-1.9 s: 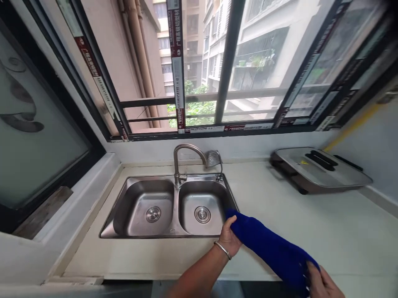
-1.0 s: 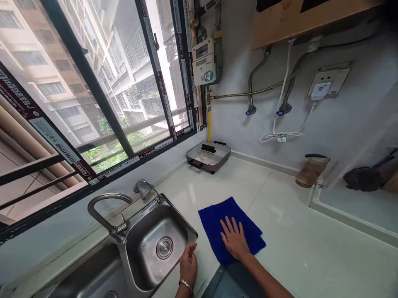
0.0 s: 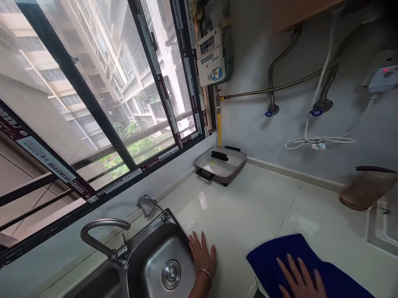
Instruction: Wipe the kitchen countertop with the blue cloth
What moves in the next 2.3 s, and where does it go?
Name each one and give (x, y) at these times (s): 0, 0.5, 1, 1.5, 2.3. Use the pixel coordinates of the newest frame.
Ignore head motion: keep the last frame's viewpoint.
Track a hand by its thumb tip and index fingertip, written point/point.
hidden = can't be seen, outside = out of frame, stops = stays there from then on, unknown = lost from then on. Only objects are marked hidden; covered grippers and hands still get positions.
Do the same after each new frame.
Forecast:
blue cloth: (298, 269) (233, 220) (196, 202) (190, 215) (282, 266)
left hand: (210, 246)/(202, 234) (207, 242)/(200, 233) (210, 246)/(204, 233) (213, 250)/(207, 235) (249, 282)/(247, 265)
right hand: (276, 283)/(272, 258) (222, 221)/(218, 208) (185, 204)/(184, 195) (182, 224)/(176, 217) (270, 271)/(265, 249)

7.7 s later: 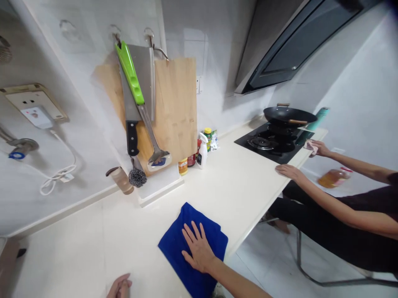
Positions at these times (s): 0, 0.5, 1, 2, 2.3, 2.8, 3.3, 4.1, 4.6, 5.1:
blue cloth: (193, 248) (216, 244) (186, 265) (169, 257) (169, 257) (173, 255) (172, 261) (169, 258) stops
right hand: (184, 253)/(183, 230) (214, 254)/(214, 235) (171, 262)/(175, 241) (202, 262)/(197, 255) (204, 266)/(198, 260) (209, 264)/(201, 263) (207, 259)/(199, 257) (206, 285)/(201, 284) (184, 245)/(179, 231) (210, 241)/(210, 226)

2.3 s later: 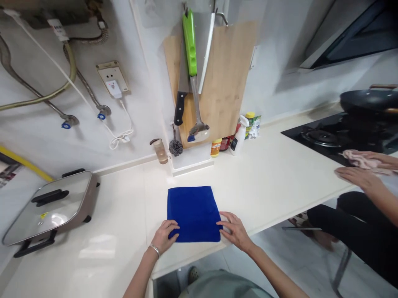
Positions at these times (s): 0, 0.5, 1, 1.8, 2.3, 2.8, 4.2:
blue cloth: (193, 214) (196, 214) (196, 216) (193, 214) (193, 218) (192, 216) (153, 248)
left hand: (177, 234)/(181, 230) (177, 232)/(179, 231) (170, 221)/(173, 219) (167, 235)/(171, 233) (183, 220)/(184, 207) (204, 210)/(200, 197) (161, 235)/(159, 221)
right hand: (223, 230)/(217, 225) (227, 230)/(220, 227) (227, 223)/(220, 220) (223, 242)/(218, 240) (207, 210)/(204, 199) (231, 216)/(233, 204) (233, 220)/(234, 207)

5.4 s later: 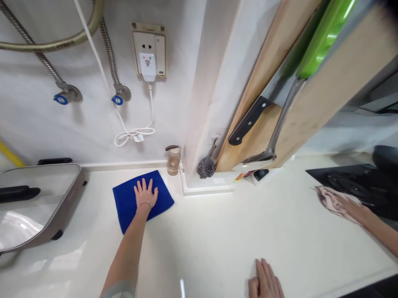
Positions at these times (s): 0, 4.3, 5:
blue cloth: (142, 199) outside outside
left hand: (157, 188)/(151, 179) outside outside
right hand: (255, 282)/(260, 263) outside/(261, 279) outside/(264, 286)

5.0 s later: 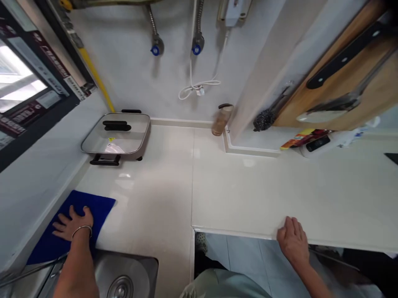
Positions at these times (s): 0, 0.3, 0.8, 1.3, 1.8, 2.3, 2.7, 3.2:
blue cloth: (72, 225) (79, 224) (158, 211) (214, 210) (251, 205) (252, 206) (231, 219) (251, 219)
left hand: (83, 208)/(70, 209) (95, 203)/(81, 206) (172, 201)/(163, 190) (226, 208)/(226, 193) (266, 209)/(270, 193) (263, 206)/(267, 194) (226, 237)/(250, 229) (250, 225)/(271, 222)
right hand: (282, 230)/(288, 219) (282, 228)/(288, 218) (282, 225)/(288, 215) (284, 224)/(292, 213) (285, 224)/(297, 211) (286, 224)/(298, 213) (328, 257)/(314, 245) outside

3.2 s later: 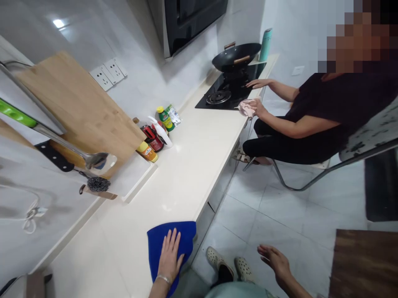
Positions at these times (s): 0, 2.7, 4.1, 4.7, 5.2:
blue cloth: (170, 252) (190, 201) (219, 152) (205, 186) (177, 249)
left hand: (178, 252)/(180, 234) (198, 214)/(196, 201) (229, 163)/(223, 150) (212, 201)/(209, 188) (176, 278)/(179, 257)
right hand: (265, 247)/(262, 248) (206, 209)/(195, 196) (232, 151)/(218, 143) (218, 186)/(205, 176) (197, 246)/(175, 240)

